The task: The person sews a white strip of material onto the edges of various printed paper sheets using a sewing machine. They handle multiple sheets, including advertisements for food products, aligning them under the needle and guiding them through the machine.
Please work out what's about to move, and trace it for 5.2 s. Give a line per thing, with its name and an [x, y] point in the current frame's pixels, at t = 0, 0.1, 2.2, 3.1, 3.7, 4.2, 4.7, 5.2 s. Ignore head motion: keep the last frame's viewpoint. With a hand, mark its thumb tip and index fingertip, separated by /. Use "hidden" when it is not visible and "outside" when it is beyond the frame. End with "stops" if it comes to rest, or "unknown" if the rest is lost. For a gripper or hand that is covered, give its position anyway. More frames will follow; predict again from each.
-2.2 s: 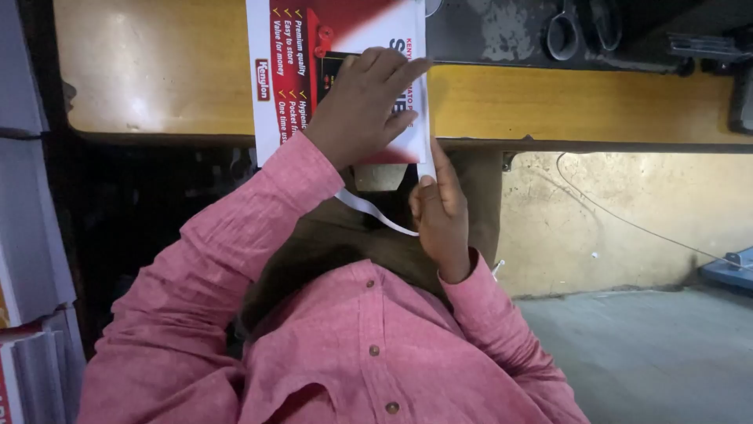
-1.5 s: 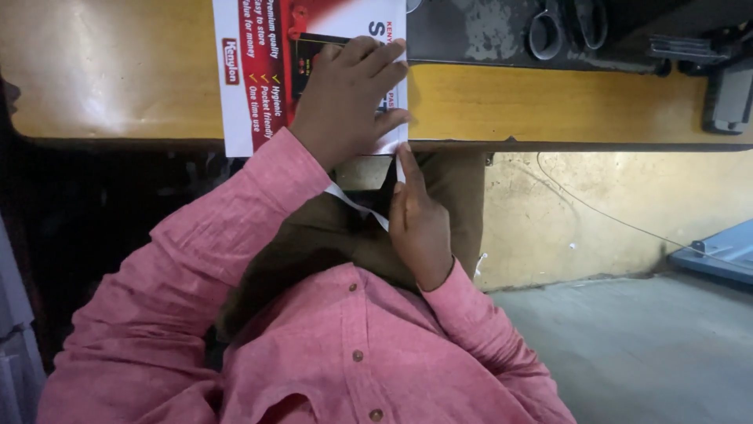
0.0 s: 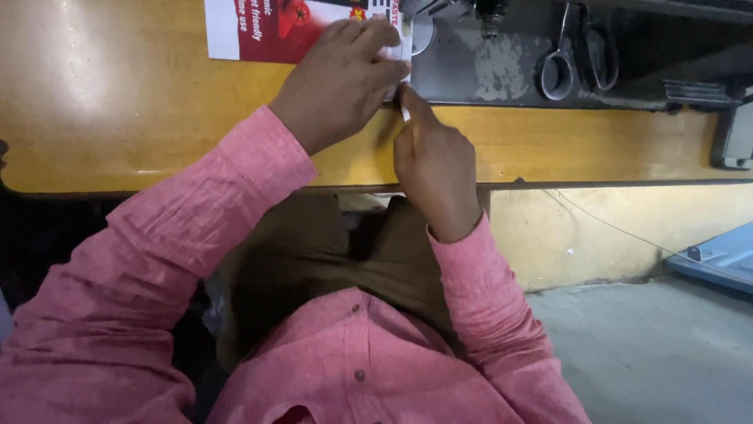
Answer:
red and white Kenylon sachet sheet: [300, 26] [299, 22] [296, 45] [296, 45] [296, 45] [296, 45] hidden hidden
blue and yellow Zesta jam sheet: hidden hidden hidden [318, 184] [320, 189] [319, 183] [315, 133] [313, 114]
long white strip of material: [406, 112] [406, 108] [401, 187] [417, 241] [411, 230] [408, 211] [409, 187] [409, 204]
right hand: [410, 128]/[405, 87] [411, 124]/[406, 84] [399, 237]/[400, 197] [427, 252]/[419, 197] [412, 248]/[417, 208] [406, 241]/[410, 207] [408, 210]/[412, 175] [409, 227]/[415, 184]

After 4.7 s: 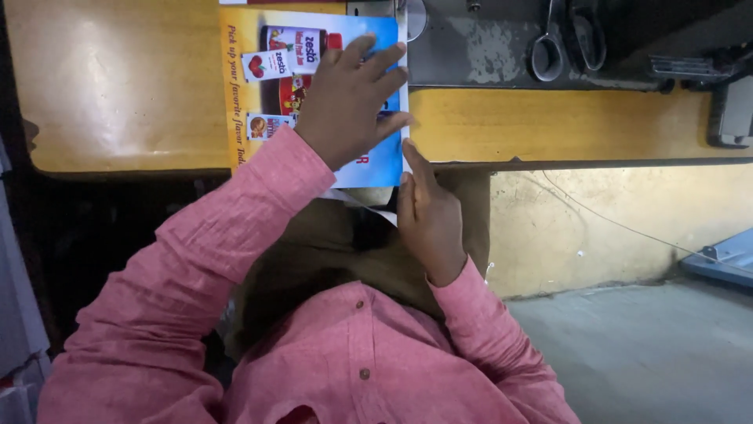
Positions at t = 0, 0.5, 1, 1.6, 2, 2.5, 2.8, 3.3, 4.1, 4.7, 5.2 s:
blue and yellow Zesta jam sheet: [314, 99] [313, 81] [310, 88] [313, 60] [311, 33] outside outside [301, 5] stops
long white strip of material: [406, 159] [406, 175] [401, 186] [406, 167] [405, 131] [403, 86] [402, 85] [402, 177] [393, 176] [395, 183] [397, 189]
left hand: [410, 119]/[403, 77] [408, 103]/[398, 72] [404, 152]/[402, 114] [397, 145]/[402, 136] [398, 110]/[405, 104] [394, 64]/[400, 55] [393, 64]/[394, 57] [401, 134]/[405, 117] outside outside outside
right hand: [405, 180]/[408, 147] [406, 194]/[411, 154] [399, 204]/[404, 165] [409, 178]/[409, 139] [413, 147]/[405, 110] [410, 96]/[400, 64] [410, 99]/[399, 64] [403, 207]/[405, 166] [393, 217]/[397, 181] [395, 221]/[399, 184] [397, 222]/[400, 183]

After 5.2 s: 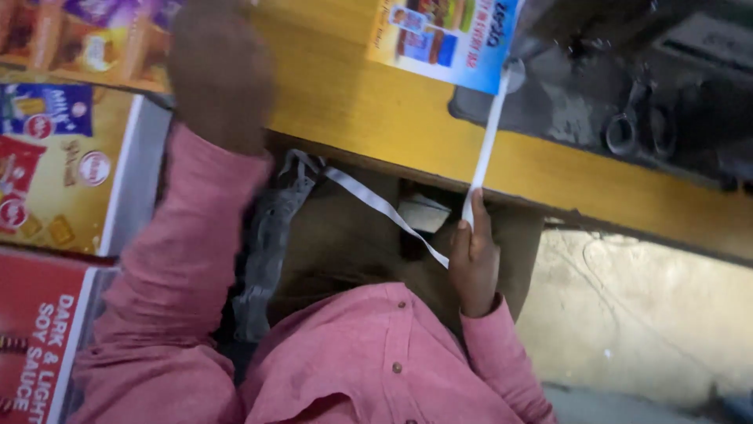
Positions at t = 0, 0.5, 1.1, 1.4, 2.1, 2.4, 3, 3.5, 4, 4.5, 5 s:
purple and orange Kadogo sheet: [124, 38] [424, 150] [426, 147] [428, 145] [438, 89] [442, 78] [445, 67] [451, 39] [444, 26] [457, 13] [457, 13]
long white strip of material: [473, 198] [498, 152] [481, 203] [484, 192] [491, 155] [486, 179] [480, 185] [494, 145] [499, 118] [481, 186] [467, 190]
left hand: [235, 36]/[239, 33] [492, 206]/[485, 186] [482, 165]/[501, 135] [492, 179]/[494, 150] [502, 129]/[504, 99] [504, 129]/[497, 116] [492, 166]/[487, 151] [494, 119]/[493, 116] [495, 93]/[504, 82] [477, 180]/[479, 171] [215, 77]/[182, 48]
right hand: [465, 226]/[476, 194] [493, 221]/[486, 193] [478, 225]/[488, 196] [476, 227]/[483, 196] [496, 163]/[498, 139] [488, 188]/[498, 161] [477, 205]/[484, 167] [498, 160]/[498, 131] [505, 128]/[502, 105] [473, 220]/[477, 183] [461, 228]/[470, 198]

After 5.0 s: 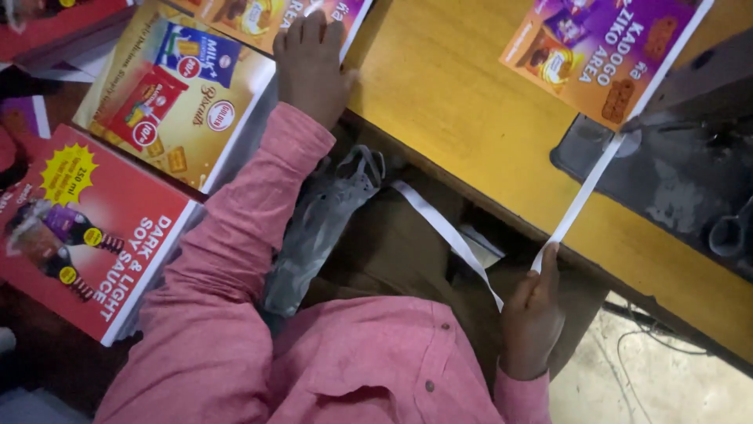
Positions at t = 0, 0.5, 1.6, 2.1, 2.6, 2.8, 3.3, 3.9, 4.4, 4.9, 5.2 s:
golden biscuit advertisement sheet: [174, 97] [166, 100] [481, 154] [507, 177] [514, 184] [511, 185] [521, 170] [524, 165] [528, 155] [553, 126] [561, 112]
long white strip of material: [553, 241] [552, 243] [556, 261] [555, 267] [570, 273] [557, 274] [562, 268] [561, 254] [558, 256] [576, 233] [591, 211]
left hand: [351, 67]/[336, 34] [312, 42]/[295, 18] [538, 195]/[539, 188] [579, 210]/[579, 204] [576, 226]/[603, 202] [574, 224]/[600, 195] [584, 205]/[605, 179] [591, 218]/[603, 193] [586, 228]/[600, 195] [581, 214]/[587, 204] [591, 189]/[597, 190]
right hand: [536, 276]/[553, 250] [536, 277]/[553, 250] [547, 282]/[565, 253] [557, 280]/[570, 255] [569, 287]/[583, 257] [559, 288]/[573, 258] [561, 283]/[574, 256] [544, 282]/[564, 254] [546, 278]/[567, 251] [572, 249]/[592, 221] [589, 225]/[603, 195]

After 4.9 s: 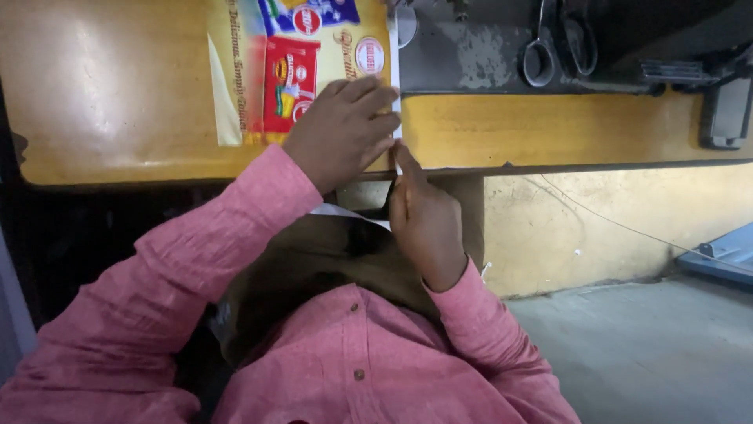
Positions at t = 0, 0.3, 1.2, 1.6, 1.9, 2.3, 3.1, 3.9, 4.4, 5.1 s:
golden biscuit advertisement sheet: [304, 64] [299, 42] [291, 17] outside stops
red soy sauce advertisement sheet: outside outside outside outside outside outside outside [249, 119] [283, 138] [307, 153]
long white strip of material: [398, 163] [397, 132] [391, 121] [389, 199] [392, 197] [395, 187] [369, 230] [391, 191] [399, 206] [399, 222]
left hand: [392, 139]/[393, 124] [384, 109]/[392, 104] [387, 87]/[389, 80] [403, 166]/[397, 122] [411, 181]/[397, 138] [399, 184]/[392, 143] outside [379, 81]/[372, 45] [349, 230]/[365, 175] [382, 172]/[384, 149]
right hand: [402, 182]/[401, 144] [402, 149]/[397, 109] [397, 138]/[391, 102] [392, 233]/[392, 194] [393, 232]/[390, 192] [396, 228]/[393, 189] [373, 255]/[373, 216] [392, 230]/[388, 186] [405, 230]/[404, 188] [400, 236]/[402, 192]

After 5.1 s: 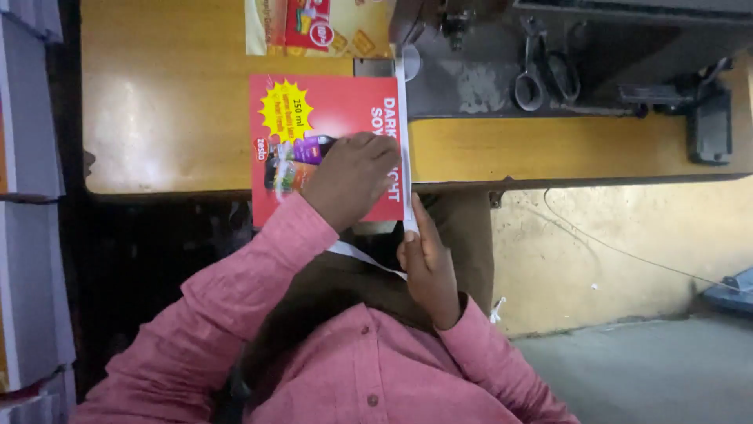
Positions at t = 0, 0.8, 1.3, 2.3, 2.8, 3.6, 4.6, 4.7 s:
red soy sauce advertisement sheet: [329, 150] [324, 132] [326, 78] [324, 25] [326, 51] [326, 51] hidden hidden
long white strip of material: [409, 218] [406, 205] [408, 179] [403, 106] [406, 196] stops
left hand: [393, 177]/[395, 156] [415, 177]/[407, 130] [404, 149]/[404, 127] [391, 88]/[388, 84] [411, 175]/[403, 145] [411, 167]/[406, 143] [410, 163]/[403, 148] [409, 161]/[404, 142]
right hand: [410, 230]/[412, 191] [405, 227]/[399, 185] [410, 202]/[410, 163] [409, 119]/[401, 93] [408, 225]/[409, 188] [409, 220]/[410, 184] [407, 215]/[411, 180] [408, 212]/[411, 175]

